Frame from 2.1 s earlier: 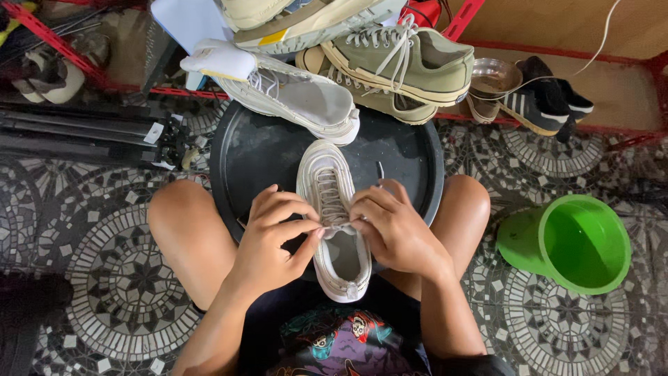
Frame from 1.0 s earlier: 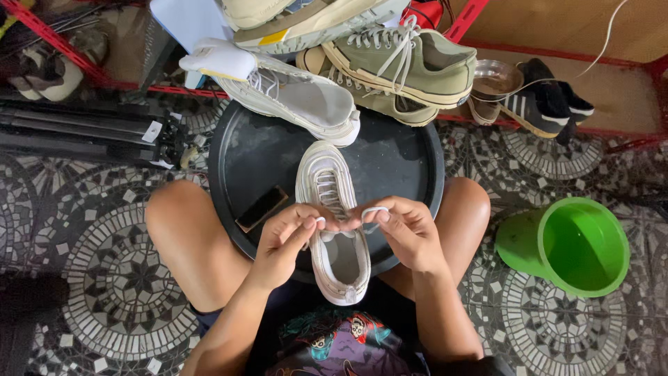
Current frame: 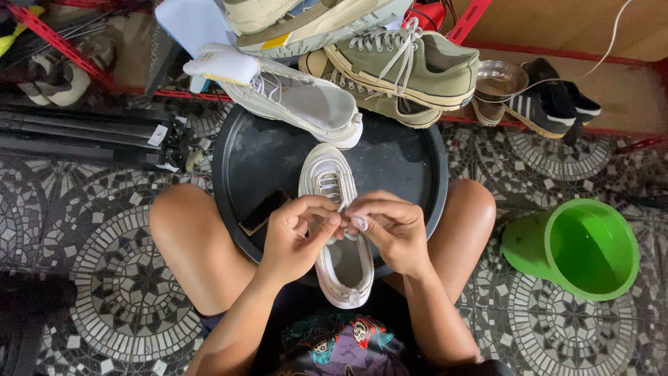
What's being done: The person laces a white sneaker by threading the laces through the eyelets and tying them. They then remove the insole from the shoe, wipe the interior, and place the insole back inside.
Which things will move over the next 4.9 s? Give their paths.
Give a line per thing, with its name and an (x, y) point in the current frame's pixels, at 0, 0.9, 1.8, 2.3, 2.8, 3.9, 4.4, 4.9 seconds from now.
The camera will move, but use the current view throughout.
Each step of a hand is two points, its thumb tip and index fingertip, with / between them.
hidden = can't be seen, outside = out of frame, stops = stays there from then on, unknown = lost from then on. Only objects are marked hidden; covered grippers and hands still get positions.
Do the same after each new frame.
left hand: (341, 217)/(342, 208) (339, 212)/(350, 214) (344, 213)/(338, 230) (309, 211)/(318, 225) (306, 221)/(309, 227) (307, 224)/(307, 224) (301, 225)/(298, 227) (299, 223)/(297, 226)
right hand: (351, 216)/(350, 216) (343, 220)/(344, 216) (349, 208)/(351, 214) (373, 207)/(375, 221) (388, 204)/(381, 217) (376, 224)/(376, 229) (384, 226)/(384, 234) (381, 224)/(383, 234)

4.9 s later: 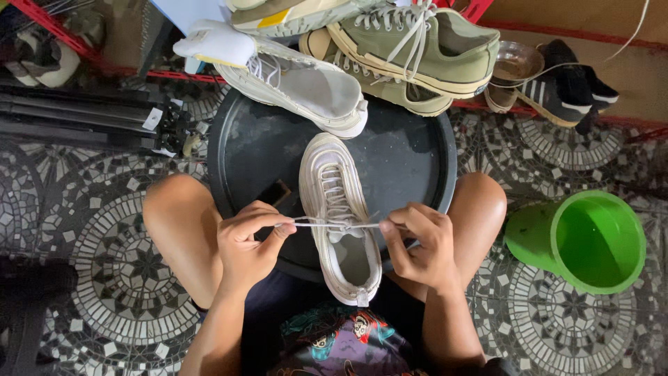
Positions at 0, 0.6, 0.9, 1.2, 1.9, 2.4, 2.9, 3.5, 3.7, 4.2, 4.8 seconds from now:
white sneaker with laces: (339, 218) (338, 217) (338, 218) (338, 220) (341, 220) (417, 230) (420, 189) (317, 106) (263, 88) (277, 88) (266, 83)
white sneaker with raised tongue: (283, 82) (283, 82) (283, 82) (283, 82) (283, 82) (281, 85) (250, 143) (293, 200) (314, 205) (332, 190) (336, 153)
loose white shoelace: (266, 71) (266, 71) (266, 71) (266, 71) (266, 71) (264, 76) (230, 117) (282, 184) (308, 194) (329, 185) (336, 147)
white insole: (311, 90) (311, 90) (311, 90) (311, 90) (311, 90) (309, 94) (257, 175) (295, 252) (312, 259) (331, 242) (343, 201)
left hand: (296, 219)/(294, 222) (286, 225)/(291, 229) (290, 219)/(286, 229) (282, 222)/(283, 231) (316, 122)/(254, 105) (279, 102)/(265, 99) (212, 169)/(212, 155) (256, 237)/(252, 206) (276, 245)/(272, 215) (295, 230)/(293, 200) (311, 192)/(308, 166)
right hand: (383, 223)/(385, 233) (406, 219)/(399, 233) (396, 214)/(392, 235) (393, 219)/(391, 233) (369, 241)/(361, 188) (452, 243)/(439, 204) (462, 203)/(453, 173) (320, 86)/(307, 71) (313, 73)/(309, 70) (326, 68)/(324, 37) (363, 198)/(371, 169)

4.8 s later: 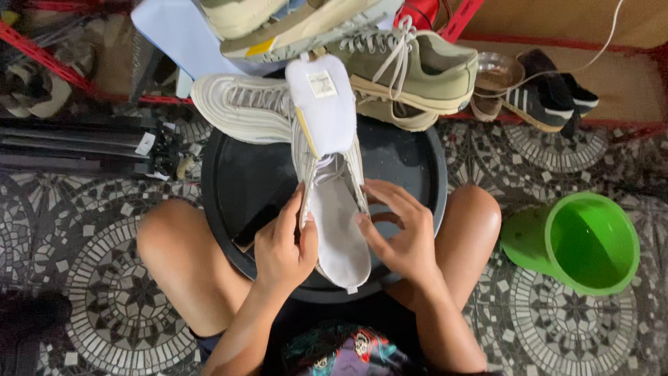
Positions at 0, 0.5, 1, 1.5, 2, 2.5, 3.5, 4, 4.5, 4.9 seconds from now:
white insole: (338, 221) (331, 217) (331, 218) (323, 214) (323, 211) (327, 213) stops
left hand: (307, 212)/(303, 188) (297, 204)/(296, 185) (311, 222)/(293, 188) (309, 227)/(296, 198) (309, 225)/(298, 199) (310, 221)/(298, 196) (310, 222)/(298, 196) (308, 219)/(295, 195) stops
right hand: (358, 216)/(365, 187) (363, 205)/(365, 189) (357, 205)/(359, 202) (330, 181)/(344, 180) (342, 179)/(346, 180) (343, 188)/(340, 184) (337, 190)/(339, 189) (340, 214)/(346, 197) (332, 249)/(345, 212) (334, 248)/(342, 226)

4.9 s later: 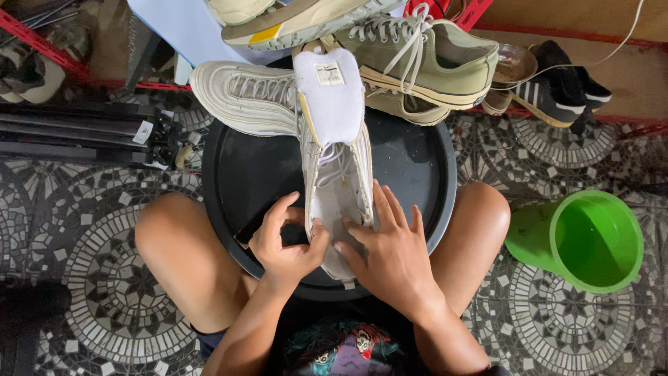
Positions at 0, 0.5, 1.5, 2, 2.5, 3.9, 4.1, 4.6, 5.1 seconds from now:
loose white shoelace: (334, 164) (333, 161) (333, 163) (328, 152) hidden (334, 160) stops
white insole: (334, 209) (339, 209) (340, 217) (334, 219) (340, 225) (342, 209) (338, 208) (341, 212) (345, 208)
right hand: (339, 248)/(346, 225) (348, 262)/(346, 255) (367, 223)/(367, 223) (345, 166)/(344, 167) (348, 141)/(341, 149) (377, 189)/(379, 186) (506, 136)/(537, 115) (322, 282)/(372, 204) (329, 263)/(373, 226)

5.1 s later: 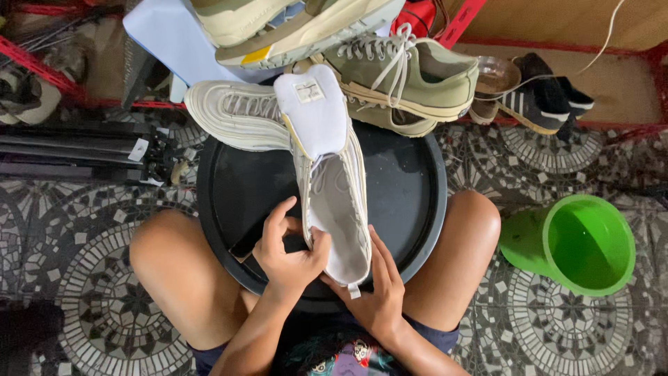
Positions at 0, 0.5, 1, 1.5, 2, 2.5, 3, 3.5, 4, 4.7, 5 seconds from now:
loose white shoelace: (328, 173) (327, 171) (326, 172) (323, 175) (365, 286) (277, 248) (253, 188) stops
white insole: (336, 219) (337, 219) (332, 219) (313, 222) (318, 223) (318, 223) (319, 200) (321, 184) stops
left hand: (308, 230)/(293, 203) (305, 228)/(289, 201) (313, 229)/(289, 204) (314, 228)/(289, 202) (373, 308)/(350, 239) (262, 258)/(268, 249) (308, 196)/(291, 187) (329, 206)/(297, 159) (320, 207)/(316, 172) (338, 225)/(313, 180) (337, 218)/(313, 175)
right hand: (324, 275)/(366, 237) (353, 282)/(361, 267) (376, 242)/(408, 251) (330, 197)/(331, 201) (412, 275)/(397, 288) (375, 254)/(382, 231) (319, 245)/(331, 216) (325, 220)/(339, 183) (324, 227)/(342, 199) (343, 232)/(340, 206) (346, 220)/(347, 204)

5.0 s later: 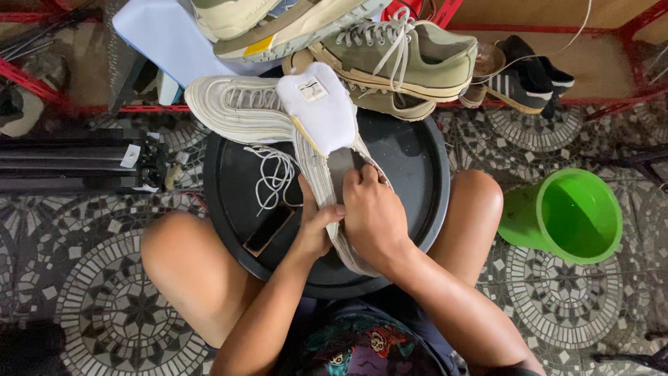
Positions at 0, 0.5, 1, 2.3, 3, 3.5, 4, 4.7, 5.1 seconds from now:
white sneaker with raised tongue: (333, 170) (334, 169) (329, 173) (324, 174) (324, 171) (328, 171) (330, 167) (322, 186) (279, 193)
white insole: (343, 165) (352, 164) (338, 167) hidden hidden (348, 217) (351, 168) (488, 204) (403, 208)
left hand: (352, 203)/(322, 164) (352, 208)/(323, 158) (330, 208)/(319, 160) (326, 204)/(304, 158) (333, 201)/(302, 156) (344, 202)/(307, 153) (341, 204)/(316, 157) (303, 206)/(323, 179) (254, 215)/(290, 161)
right hand: (359, 205)/(359, 190) (346, 204)/(343, 163) (338, 204)/(326, 162) (339, 213)/(317, 164) (332, 201)/(305, 152) (335, 240)/(331, 176) (343, 227)/(338, 176) (529, 250)/(545, 239) (410, 253)/(413, 223)

